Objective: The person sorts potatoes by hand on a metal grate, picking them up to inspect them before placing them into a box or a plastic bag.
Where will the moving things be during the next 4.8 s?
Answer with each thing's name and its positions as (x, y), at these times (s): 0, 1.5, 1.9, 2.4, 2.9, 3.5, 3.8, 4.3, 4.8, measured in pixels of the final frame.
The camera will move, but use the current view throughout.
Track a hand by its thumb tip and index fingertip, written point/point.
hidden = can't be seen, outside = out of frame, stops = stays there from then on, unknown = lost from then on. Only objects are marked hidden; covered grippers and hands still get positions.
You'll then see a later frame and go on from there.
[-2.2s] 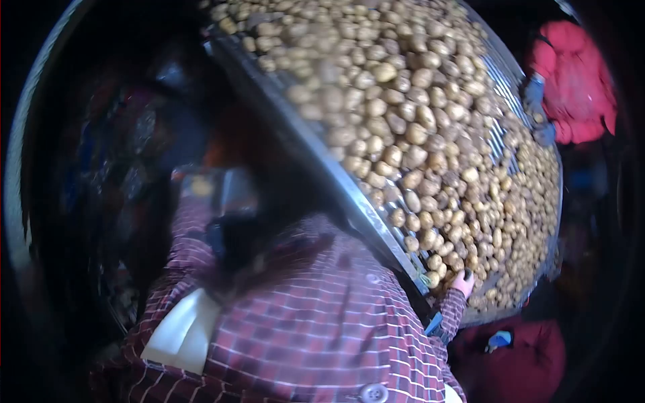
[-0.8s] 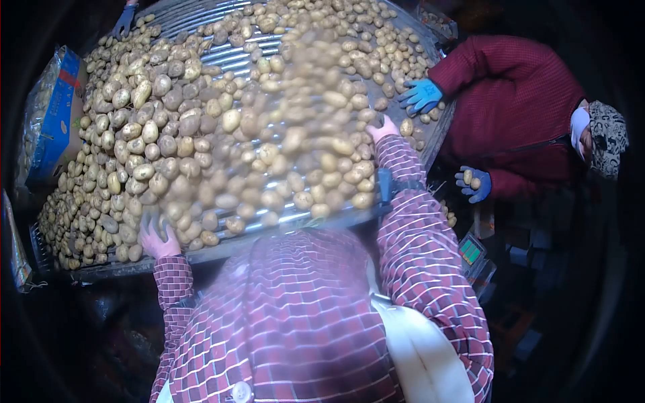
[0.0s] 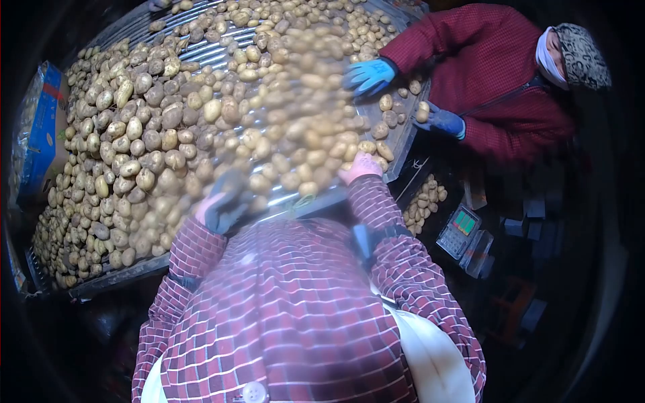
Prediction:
oval tan potato: hidden hidden (269, 154) (275, 172) (257, 191) (289, 173) hidden hidden hidden
left hand: (227, 191)/(231, 174) (167, 332)/(166, 327) (135, 284)/(126, 283) (160, 178)/(146, 157) (137, 202)/(143, 174) (182, 215)/(174, 198) (195, 190)/(182, 164) (215, 123)/(216, 100) (212, 107)/(218, 91)
right hand: (339, 174)/(357, 158) (262, 132)/(264, 125) (265, 165)/(264, 143) (273, 182)/(269, 160) (247, 162)/(238, 173) (284, 150)/(281, 142) (264, 177)/(271, 142) (239, 134)/(229, 103) (237, 60)/(239, 52)

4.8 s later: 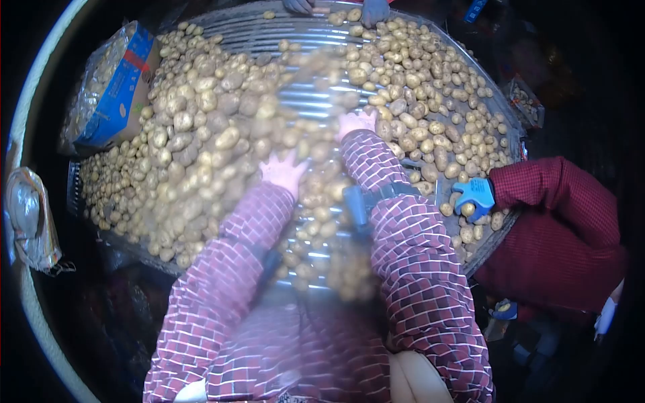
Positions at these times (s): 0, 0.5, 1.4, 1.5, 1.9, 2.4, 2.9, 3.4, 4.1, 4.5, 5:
handful of small potatoes: hidden (393, 154) hidden hidden hidden hidden hidden (327, 230) (313, 271) (236, 266) (203, 268)
left hand: (295, 180)/(307, 163) (360, 232)/(372, 206) (341, 233)/(347, 213) (356, 254)/(364, 236) (287, 180)/(290, 172) (292, 238)/(298, 224) (245, 256)/(240, 245) (277, 278)/(285, 266) (267, 235)/(268, 219) (227, 256)/(245, 241) (206, 254)/(212, 238)
right hand: (338, 133)/(344, 122) (391, 163)/(390, 144) (360, 128)/(360, 117) (349, 130)/(350, 116) (344, 151)/(344, 148) (367, 187)/(362, 176) (279, 202)/(267, 189) (334, 233)/(326, 218) (301, 242)/(292, 231) (228, 257)/(229, 227) (184, 299)/(164, 264)

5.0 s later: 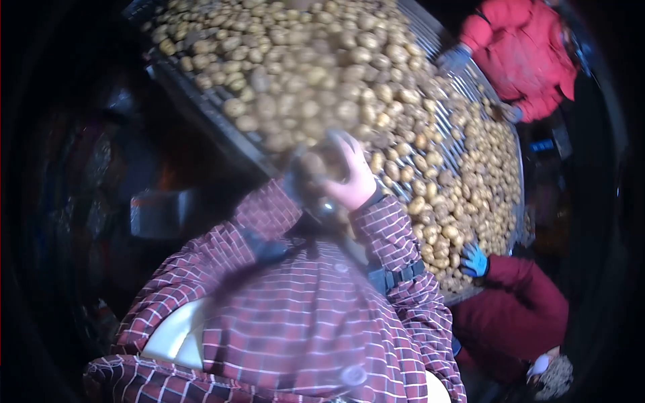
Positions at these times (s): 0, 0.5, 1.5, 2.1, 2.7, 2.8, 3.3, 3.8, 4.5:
handful of small potatoes: (315, 167) (146, 207) hidden hidden hidden hidden hidden hidden hidden
handful of tan potatoes: hidden hidden hidden hidden (424, 226) (419, 225) (411, 214) (396, 194) (322, 143)
left hand: (297, 157)/(310, 148) (158, 203)/(152, 200) (311, 162)/(317, 143) (312, 159)/(314, 140) (374, 196)/(386, 177) (374, 199)/(388, 182) (381, 202)/(391, 183) (388, 209)/(392, 187) (317, 140)/(332, 143)
right hand: (318, 182)/(331, 132) (298, 188)/(305, 156) (417, 233)/(428, 225) (374, 197)/(376, 178) (418, 228)/(423, 218) (412, 230)/(418, 219) (402, 216)/(412, 209) (388, 205)/(397, 190) (332, 160)/(331, 125)

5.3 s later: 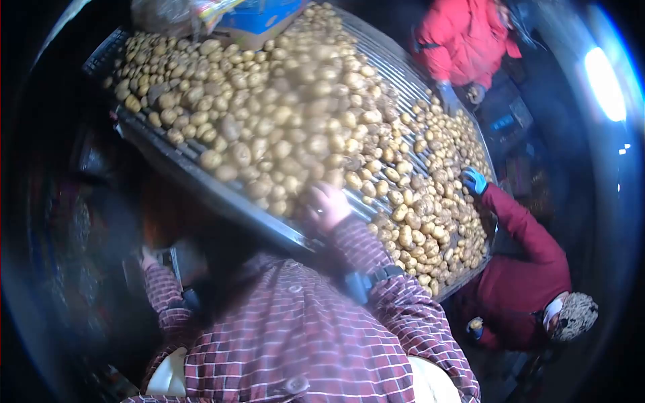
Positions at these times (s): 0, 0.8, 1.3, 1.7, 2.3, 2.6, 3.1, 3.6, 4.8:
left hand: (143, 242)/(141, 240) (271, 143)/(279, 132) (274, 139)/(287, 127) (370, 137)/(385, 118) (387, 148)/(392, 135) (368, 192)/(375, 171) (357, 210)/(371, 195) (356, 222)/(364, 205) (192, 223)/(207, 216)
right hand: (307, 207)/(306, 193) (377, 183)/(377, 174) (380, 111)/(385, 101) (381, 139)/(387, 124) (386, 156)/(389, 147) (377, 200)/(383, 183) (381, 208)/(388, 192) (405, 181)/(408, 170) (325, 170)/(325, 155)

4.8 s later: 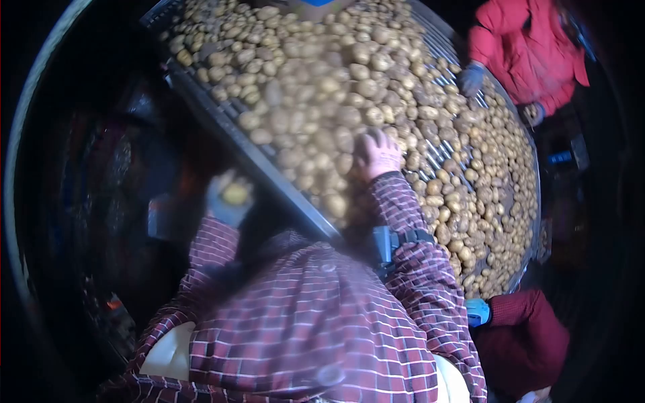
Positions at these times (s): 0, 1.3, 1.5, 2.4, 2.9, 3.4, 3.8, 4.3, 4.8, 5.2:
small round potato: hidden (381, 270) (380, 266) (397, 260) (396, 260) (411, 258) (408, 314) (336, 375) hidden hidden
large oblong potato: hidden hidden hidden hidden (397, 152) (433, 237) (431, 303) (353, 377) hidden hidden
left hand: (214, 177)/(231, 174) (390, 172)/(405, 155) (401, 147)/(411, 139) (378, 133)/(382, 125) (394, 144)/(396, 135) (423, 217)/(432, 208) (396, 206)/(406, 200) (390, 227)/(405, 224) (385, 228)/(404, 223) (385, 229)/(404, 221)
right hand: (360, 154)/(362, 138) (384, 263)/(383, 255) (386, 254)/(388, 245) (400, 247)/(396, 236) (397, 248)/(396, 236) (411, 251)/(422, 230) (414, 316)/(436, 295) (351, 383)/(356, 377) (406, 346)/(414, 343) outside/(545, 394)

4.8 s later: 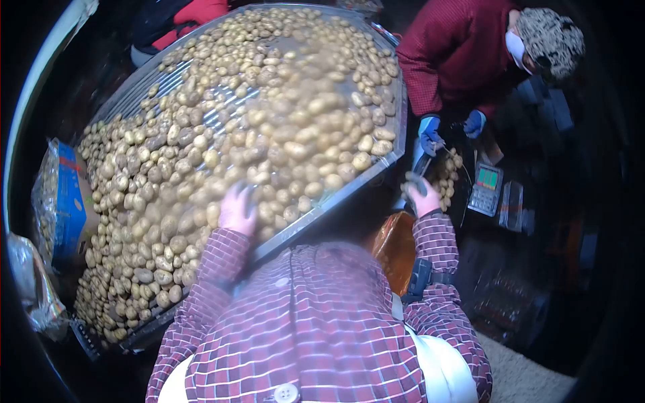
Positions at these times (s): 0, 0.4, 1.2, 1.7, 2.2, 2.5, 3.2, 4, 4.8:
small brown potato: hidden hidden hidden hidden hidden hidden (272, 127) (266, 117) (410, 233)
left hand: (253, 206)/(250, 186) (254, 207)/(249, 186) (281, 166)/(262, 140) (238, 115)/(227, 97) (201, 121)/(193, 107) (219, 126)/(209, 117) (183, 135)/(171, 131) (214, 109)/(201, 102) (213, 124)/(193, 117)
right hand: (406, 190)/(407, 179) (525, 19)/outside (292, 174)/(272, 161) (250, 111)/(235, 100) (239, 99)/(232, 83) (238, 101)/(236, 84) (268, 119)/(264, 114) (260, 118)/(259, 111) (417, 222)/(416, 218)

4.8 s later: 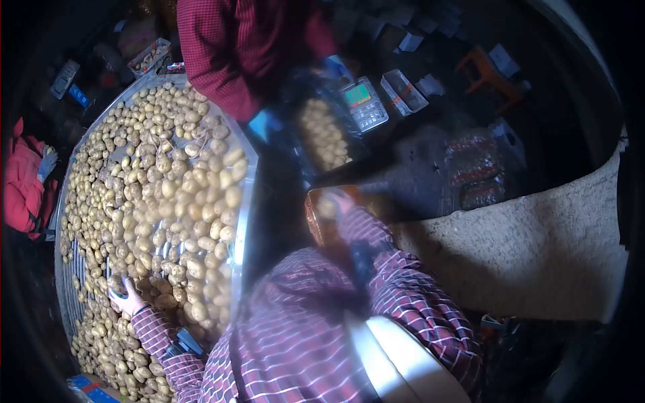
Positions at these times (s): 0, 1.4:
handful of brown potatoes: (117, 285) (185, 389)
left hand: (122, 276)/(109, 283) outside/(193, 402)
right hand: (322, 194)/(320, 190) (186, 237)/(183, 241)

